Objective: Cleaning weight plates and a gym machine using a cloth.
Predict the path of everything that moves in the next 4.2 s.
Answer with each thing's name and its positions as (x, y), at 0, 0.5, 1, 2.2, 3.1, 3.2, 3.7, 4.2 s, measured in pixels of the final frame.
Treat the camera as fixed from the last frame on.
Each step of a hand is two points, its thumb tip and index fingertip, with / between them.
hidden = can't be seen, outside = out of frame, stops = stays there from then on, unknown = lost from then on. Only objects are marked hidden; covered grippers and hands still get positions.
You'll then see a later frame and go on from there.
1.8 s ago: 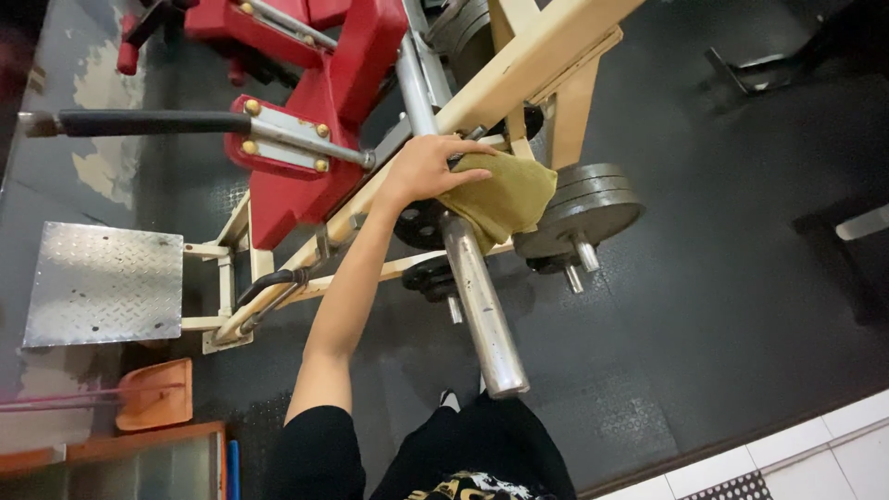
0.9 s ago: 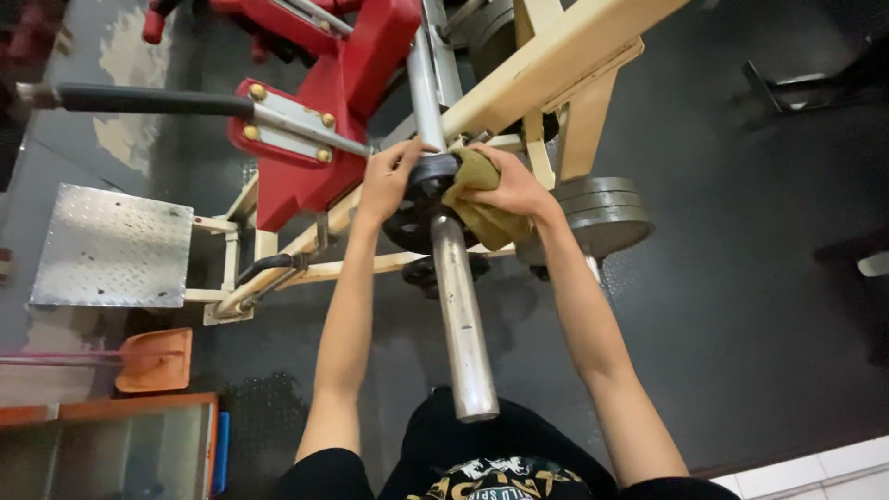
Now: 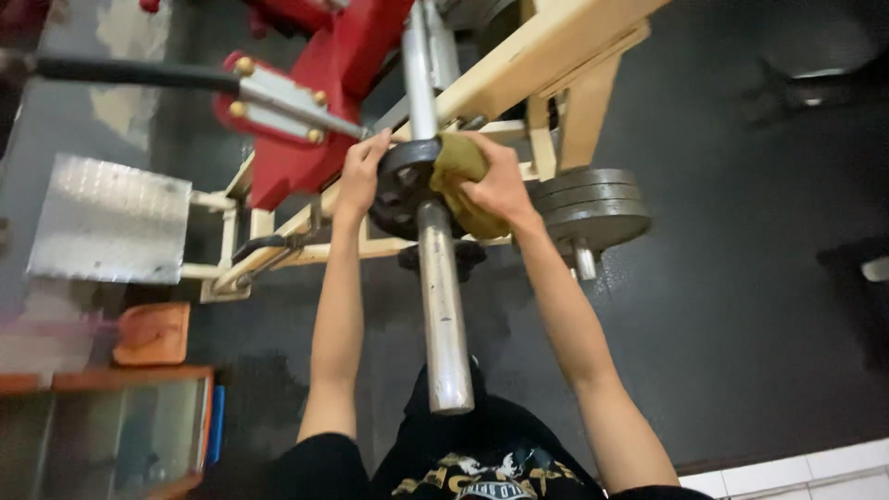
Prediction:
small black weight plate with holes: (425, 192) (422, 195) (422, 195) (429, 189) (434, 196) (434, 195) (443, 188) (444, 188)
left hand: (385, 133)/(403, 148) (382, 137)/(404, 150) (383, 138)/(403, 148) (385, 142)/(405, 161) (382, 154)/(397, 150) (381, 152)/(400, 157) (394, 147)/(407, 160) (392, 155)/(403, 145)
right hand: (450, 179)/(449, 136) (447, 185)/(449, 138) (455, 180)/(451, 135) (452, 178)/(447, 134) (428, 201)/(442, 127) (428, 193)/(442, 132) (470, 157)/(482, 119) (456, 186)/(464, 148)

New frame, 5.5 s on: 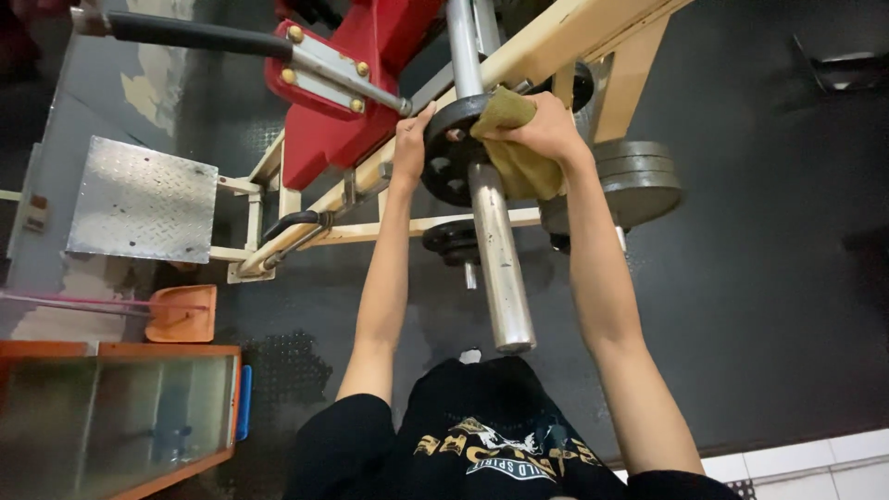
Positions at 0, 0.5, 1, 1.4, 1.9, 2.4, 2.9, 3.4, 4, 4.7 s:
olive green cloth: (515, 143) (526, 153) (513, 143) (512, 156) (527, 181) (540, 158) (484, 141) (520, 163) (534, 156) (516, 154)
small black weight plate with holes: (475, 151) (479, 159) (478, 166) (475, 173) (479, 173) (482, 161) (473, 168) (475, 176) (488, 160) (476, 166)
left hand: (429, 106)/(447, 130) (427, 119)/(441, 136) (494, 91)/(484, 97) (497, 127)/(488, 107) (480, 141)/(469, 134) (421, 155)/(440, 141) (452, 99)/(457, 100) (487, 158)/(480, 130) (472, 143)/(463, 126) (494, 143)/(481, 122)
right hand: (488, 136)/(500, 115) (500, 149)/(529, 111) (496, 138)/(507, 99) (492, 156)/(505, 108) (512, 179)/(516, 171) (533, 151)/(539, 139) (461, 158)/(476, 95) (502, 162)/(513, 126) (518, 150)/(541, 115) (506, 152)/(512, 112)

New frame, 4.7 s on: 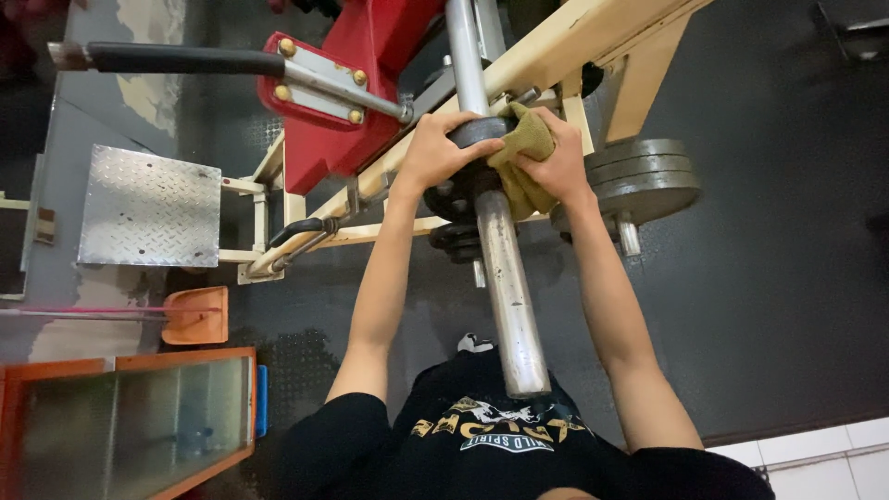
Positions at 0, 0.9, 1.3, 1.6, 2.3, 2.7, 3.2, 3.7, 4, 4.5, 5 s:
olive green cloth: (522, 157) (527, 162) (535, 178) (535, 175) (519, 156) (519, 166) (544, 155) (536, 170) (533, 166) (524, 153) (505, 128)
small black weight plate with holes: (481, 171) (483, 171) (486, 175) (485, 177) (479, 176) (482, 178) (489, 175) (491, 184) (488, 182) (485, 167) (469, 133)
left hand: (499, 147)/(485, 124) (497, 138)/(483, 120) (497, 143)/(481, 124) (498, 147)/(480, 126) (490, 147)/(479, 118) (474, 149)/(461, 140) (492, 136)/(485, 118) (511, 154)/(492, 137) (507, 149)/(487, 135) (503, 134)/(486, 121) (479, 96)/(465, 81)
right hand: (512, 155)/(517, 113) (509, 154)/(526, 115) (522, 179)/(536, 151) (523, 166)/(544, 140) (523, 157)/(538, 99) (499, 169)/(513, 125) (549, 168)/(583, 115) (520, 172)/(538, 131) (517, 164)/(533, 126) (512, 148)/(521, 101) (490, 127)/(497, 90)

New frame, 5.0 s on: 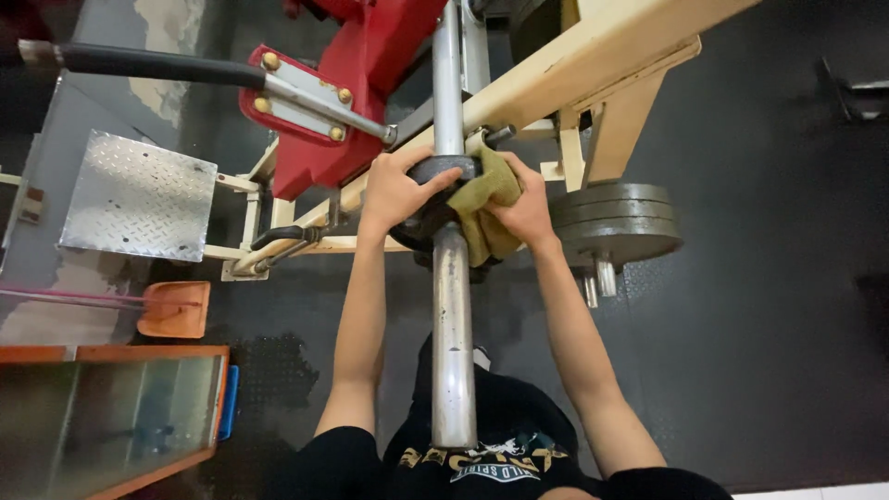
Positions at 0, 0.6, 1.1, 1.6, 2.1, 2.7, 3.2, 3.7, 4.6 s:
left hand: (459, 173)/(446, 151) (453, 173)/(440, 158) (459, 172)/(447, 152) (445, 181)/(431, 164) (396, 191)/(392, 174) (393, 188)/(391, 171) (390, 187)/(388, 169) (394, 179)/(398, 180) (440, 190)/(416, 171)
right hand: (471, 197)/(479, 159) (479, 194)/(491, 166) (490, 194)/(502, 169) (482, 198)/(500, 164) (461, 197)/(467, 153) (470, 192)/(484, 156) (477, 195)/(489, 161) (482, 190)/(495, 168) (459, 208)/(460, 160)

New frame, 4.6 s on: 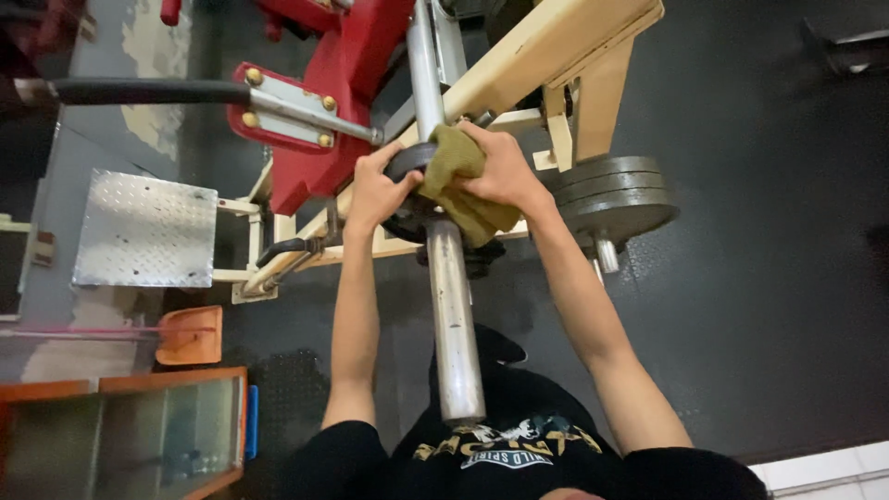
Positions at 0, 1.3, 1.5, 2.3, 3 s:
olive green cloth: (460, 181) (459, 185) (468, 179) (490, 187) (491, 187)
left hand: (427, 172)/(405, 158) (426, 140)/(419, 147) (440, 160)/(412, 150) (376, 192)/(385, 174) (378, 155)/(385, 171)
right hand: (444, 185)/(443, 138) (438, 179)/(439, 140) (449, 174)/(448, 131) (481, 187)/(492, 147) (484, 183)/(489, 147)

